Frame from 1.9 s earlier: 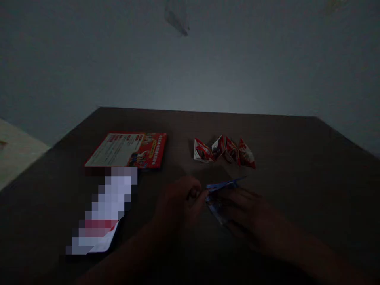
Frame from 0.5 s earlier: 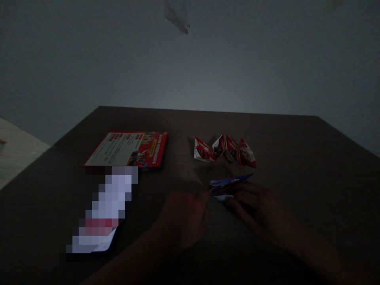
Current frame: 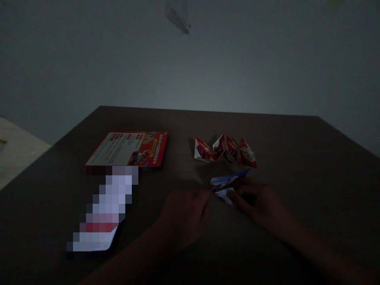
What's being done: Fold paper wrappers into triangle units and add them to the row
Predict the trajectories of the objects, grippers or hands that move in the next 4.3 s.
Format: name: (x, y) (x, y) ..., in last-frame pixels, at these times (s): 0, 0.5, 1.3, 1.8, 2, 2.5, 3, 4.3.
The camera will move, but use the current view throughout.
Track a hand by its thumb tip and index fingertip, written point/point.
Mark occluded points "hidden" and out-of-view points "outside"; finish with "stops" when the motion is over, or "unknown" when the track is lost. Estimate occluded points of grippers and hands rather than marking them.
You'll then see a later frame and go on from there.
left hand: (205, 204)/(210, 200) (226, 226)/(230, 204) (228, 225)/(227, 201) (226, 225)/(223, 197) (227, 226)/(223, 197) (227, 225)/(224, 198) (227, 224)/(223, 198) (229, 227)/(227, 198)
right hand: (231, 193)/(233, 205) (232, 192)/(231, 199) (234, 192)/(232, 196) (235, 192)/(234, 196) (235, 192)/(234, 197) (235, 192)/(235, 196) (235, 192)/(236, 192) (237, 192)/(234, 191)

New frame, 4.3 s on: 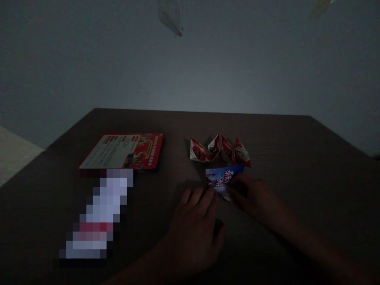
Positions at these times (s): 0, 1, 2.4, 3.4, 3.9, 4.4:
blue and red folded paper flyer: (221, 180) (222, 181) (222, 181) (225, 185) (229, 189) (233, 195)
left hand: (224, 225)/(223, 197) (221, 218)/(215, 195) (225, 226)/(223, 202) (230, 232)/(223, 201) (229, 232)/(222, 200) (223, 226)/(222, 202)
right hand: (232, 190)/(230, 190) (233, 192)/(230, 191) (233, 190)/(230, 189) (235, 203)/(236, 201) (248, 210)/(245, 206) unknown

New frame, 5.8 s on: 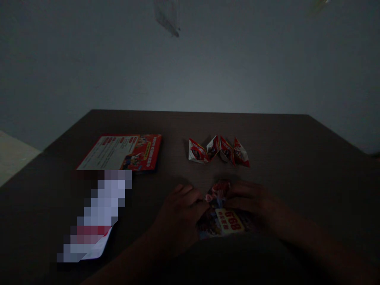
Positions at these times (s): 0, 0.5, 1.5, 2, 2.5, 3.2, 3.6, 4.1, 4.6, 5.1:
blue and red folded paper flyer: (222, 212) (222, 200) (217, 193) stops
left hand: (203, 216)/(211, 208) (204, 208)/(200, 210) (204, 204)/(197, 208) (204, 205)/(197, 209) (208, 205)/(198, 209) (208, 205)/(196, 207) (209, 206)/(198, 210) (209, 205)/(198, 208) (209, 205)/(199, 207) (201, 204)/(196, 209)
right hand: (233, 217)/(220, 208) (229, 211)/(218, 204) (224, 201)/(232, 205) (224, 200)/(232, 206) (223, 200)/(231, 205) (216, 203)/(228, 189) (219, 202)/(225, 188) (223, 202)/(226, 188) (228, 203)/(225, 187) (230, 203)/(227, 188)

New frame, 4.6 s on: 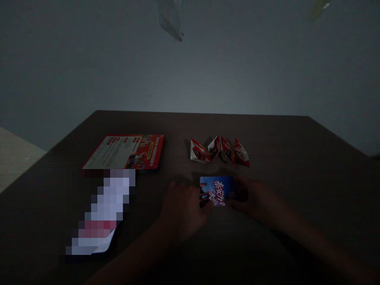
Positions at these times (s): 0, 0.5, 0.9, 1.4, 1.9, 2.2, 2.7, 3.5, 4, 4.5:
left hand: (211, 202)/(201, 204) (203, 201)/(198, 206) (201, 202)/(196, 206) (198, 202)/(194, 206) (196, 192)/(194, 173) (198, 193)/(199, 178) (198, 192)/(202, 186) (203, 190)/(203, 193) (202, 197)/(206, 198) (200, 200)/(205, 201)
right hand: (229, 200)/(226, 185) (231, 201)/(228, 186) (232, 200)/(229, 186) (243, 201)/(236, 189) (238, 191)/(227, 175) (232, 190)/(231, 166) (238, 195)/(231, 196) (222, 217)/(210, 204) (219, 216)/(209, 205) (222, 209)/(212, 203)

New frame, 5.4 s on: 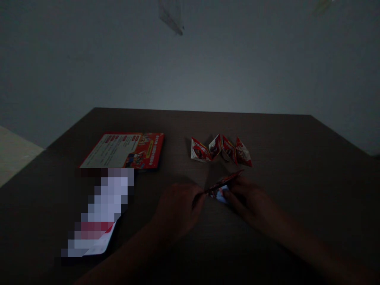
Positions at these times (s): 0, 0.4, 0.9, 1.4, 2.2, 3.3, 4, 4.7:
blue and red folded paper flyer: (221, 188) (226, 184) (225, 184) (225, 185) (225, 185) (226, 185) (225, 184) (226, 180)
left hand: (202, 197)/(204, 198) (218, 218)/(226, 203) (221, 218)/(220, 201) (220, 216)/(217, 194) (219, 214)/(215, 195) (215, 211)/(215, 193) stops
right hand: (227, 193)/(226, 203) (229, 188)/(230, 199) (229, 189)/(232, 200) (230, 188)/(232, 196) (230, 188)/(232, 196) (230, 188)/(233, 197) (229, 188)/(232, 196) (223, 205)/(215, 197)

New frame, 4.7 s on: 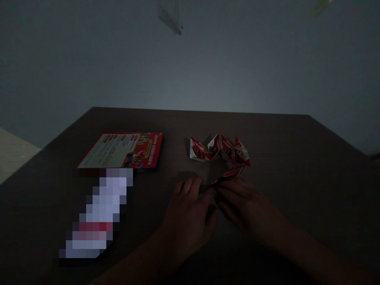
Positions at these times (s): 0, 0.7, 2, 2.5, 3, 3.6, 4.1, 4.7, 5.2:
right hand: (222, 204)/(214, 196) (218, 206)/(212, 197) (221, 207)/(213, 198) (224, 207)/(216, 199) (227, 207)/(219, 201) (233, 208)/(227, 208) (242, 210)/(235, 211) (231, 197)/(234, 202) (223, 193)/(229, 197)

